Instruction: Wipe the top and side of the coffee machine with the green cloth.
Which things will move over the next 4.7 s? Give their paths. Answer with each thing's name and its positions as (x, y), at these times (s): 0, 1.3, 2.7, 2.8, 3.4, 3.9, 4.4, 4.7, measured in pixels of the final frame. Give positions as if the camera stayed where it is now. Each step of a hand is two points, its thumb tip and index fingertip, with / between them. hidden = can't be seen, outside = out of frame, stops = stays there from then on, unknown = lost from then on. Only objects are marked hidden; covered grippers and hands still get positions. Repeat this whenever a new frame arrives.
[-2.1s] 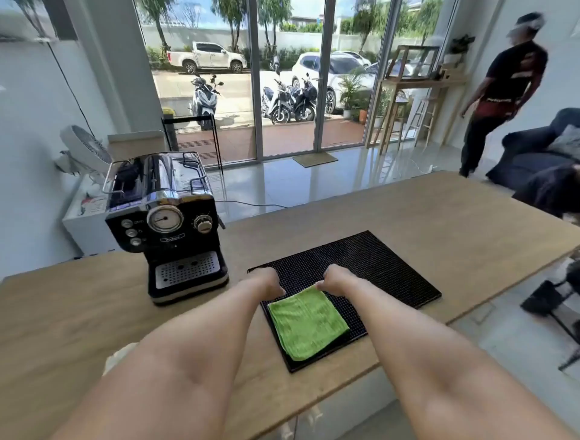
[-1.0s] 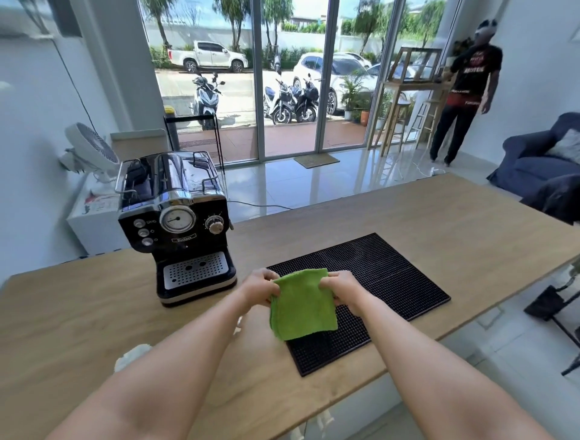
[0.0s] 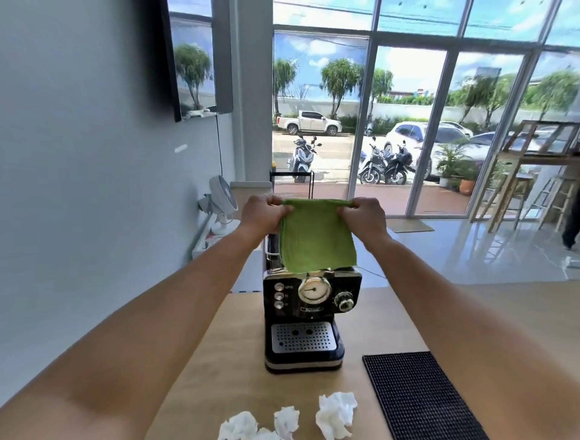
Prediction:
green cloth: (316, 234) (300, 250) (320, 266) (322, 234) (280, 219) (277, 222) (301, 222) (287, 225)
left hand: (294, 210)/(287, 209) (265, 221)/(258, 219) (264, 224)/(268, 225) (264, 223)/(265, 222) (261, 227)/(265, 236) stops
right hand: (341, 210)/(341, 216) (292, 243)/(279, 235) (311, 253)/(295, 253) (319, 214)/(308, 209) (272, 211)/(278, 223) (262, 216)/(270, 224) (296, 209)/(305, 211) (281, 221)/(280, 214)

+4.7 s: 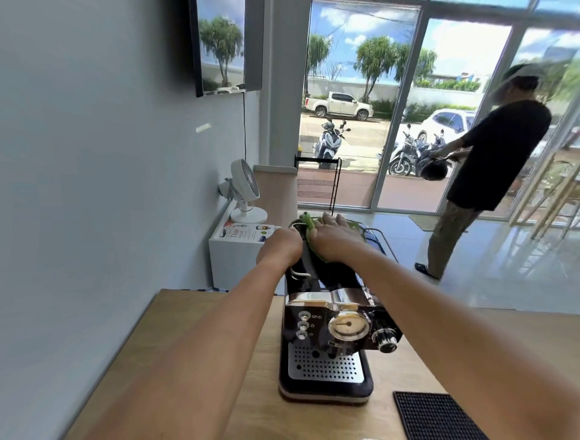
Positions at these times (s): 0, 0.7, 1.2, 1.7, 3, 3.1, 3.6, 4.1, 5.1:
green cloth: (319, 231) (320, 244) (359, 266) (325, 263) (354, 229) (333, 234) (325, 227) (331, 222) (343, 246)
right hand: (312, 227)/(311, 216) (314, 239)/(311, 226) (356, 238)/(349, 250) (317, 269)/(303, 263) (355, 201)/(348, 190) (329, 216)/(321, 212) (325, 214)/(319, 213) (332, 212)/(333, 215) (333, 248)/(358, 235)

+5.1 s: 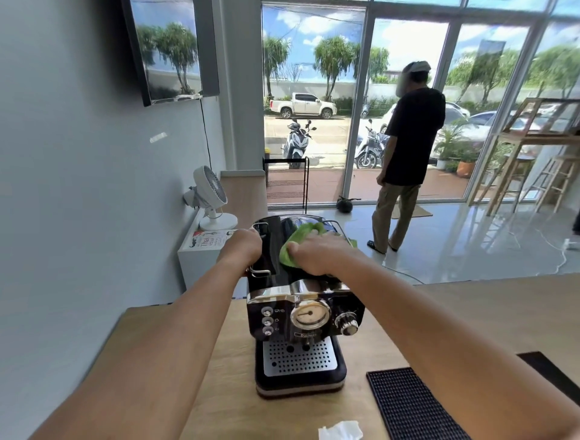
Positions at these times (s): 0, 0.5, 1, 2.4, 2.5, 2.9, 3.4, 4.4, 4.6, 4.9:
green cloth: (301, 241) (304, 244) (303, 246) (309, 294) (330, 292) (289, 288) (320, 290) (344, 307) (349, 264) (284, 266)
left hand: (245, 241)/(254, 245) (246, 242)/(253, 244) (247, 238)/(253, 244) (245, 251)/(253, 249) (246, 253)/(253, 250) (248, 243)/(253, 251) (247, 255)/(255, 252) (247, 254)/(256, 253) (250, 247)/(255, 255) (247, 243)/(253, 249)
right hand: (291, 244)/(315, 229) (290, 247)/(314, 230) (291, 247)/(305, 228) (306, 301)/(302, 279) (333, 304)/(327, 282) (299, 308)/(273, 286) (335, 307)/(323, 279) (355, 318)/(341, 299) (357, 255)/(351, 228) (280, 254)/(281, 238)

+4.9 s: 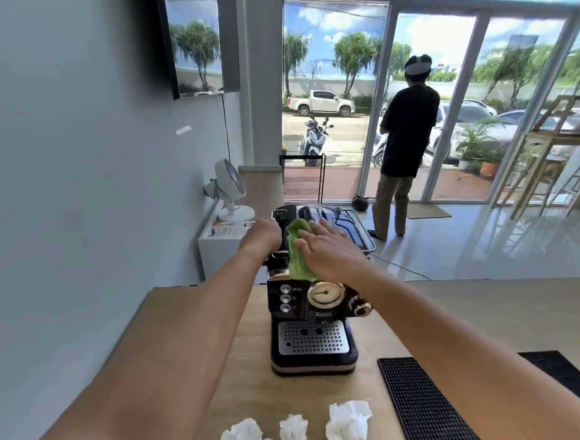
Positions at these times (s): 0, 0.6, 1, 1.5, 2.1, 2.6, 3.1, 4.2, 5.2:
green cloth: (302, 248) (303, 264) (294, 219) (313, 210) (336, 210) (363, 247) (361, 273) (297, 228) (298, 224)
right hand: (299, 236)/(300, 223) (300, 253)/(293, 236) (293, 206)/(296, 200) (315, 206)/(320, 209) (336, 203)/(331, 215) (372, 240)/(356, 238) (359, 282)/(356, 276) (287, 227)/(280, 216) (290, 226)/(284, 213)

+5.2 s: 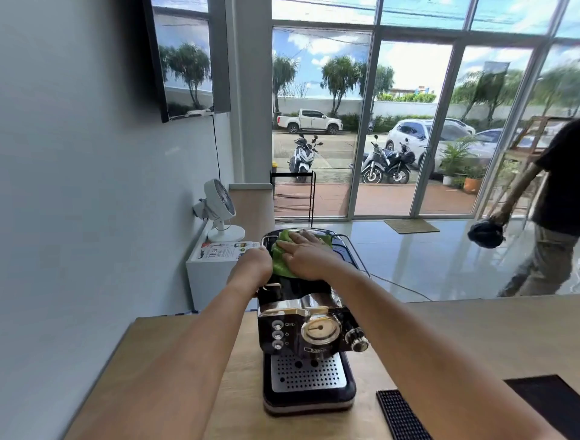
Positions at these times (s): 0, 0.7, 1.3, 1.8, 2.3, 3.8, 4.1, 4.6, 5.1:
green cloth: (290, 251) (292, 262) (382, 310) (367, 256) (367, 265) (427, 284) (378, 270) (351, 306) (342, 319)
black espresso machine: (310, 319) (310, 319) (310, 319) (313, 316) (294, 319) (287, 318) stops
left hand: (257, 251)/(266, 262) (257, 252)/(268, 260) (260, 253)/(267, 264) (266, 252)/(268, 250) (262, 247)/(269, 251) (333, 253)/(327, 241) (359, 270)/(343, 248) (363, 272)/(353, 254) (369, 273)/(356, 252)
right hand: (282, 254)/(276, 240) (284, 262)/(277, 246) (365, 291)/(348, 288) (358, 237)/(358, 246) (356, 245)/(359, 256) (426, 252)/(401, 260) (385, 253)/(375, 250) (349, 277)/(338, 288) (337, 285)/(321, 300)

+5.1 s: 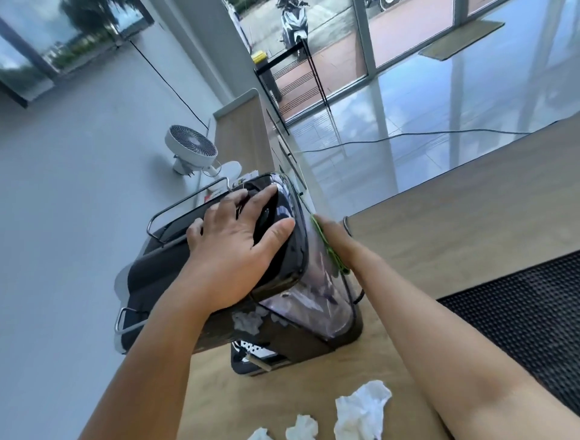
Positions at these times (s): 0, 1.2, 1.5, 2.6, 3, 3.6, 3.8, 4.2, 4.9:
green cloth: (330, 247) (339, 284) (315, 251) (275, 293) (305, 313) (323, 313) (350, 313) (295, 301) (309, 336)
right hand: (309, 211)/(300, 234) (338, 262)/(318, 276) (310, 227)/(287, 219) (273, 288)/(313, 252) (307, 308)/(335, 276) (325, 311)/(346, 282) (348, 327)/(368, 302) (269, 308)/(324, 267) (316, 348)/(280, 342)

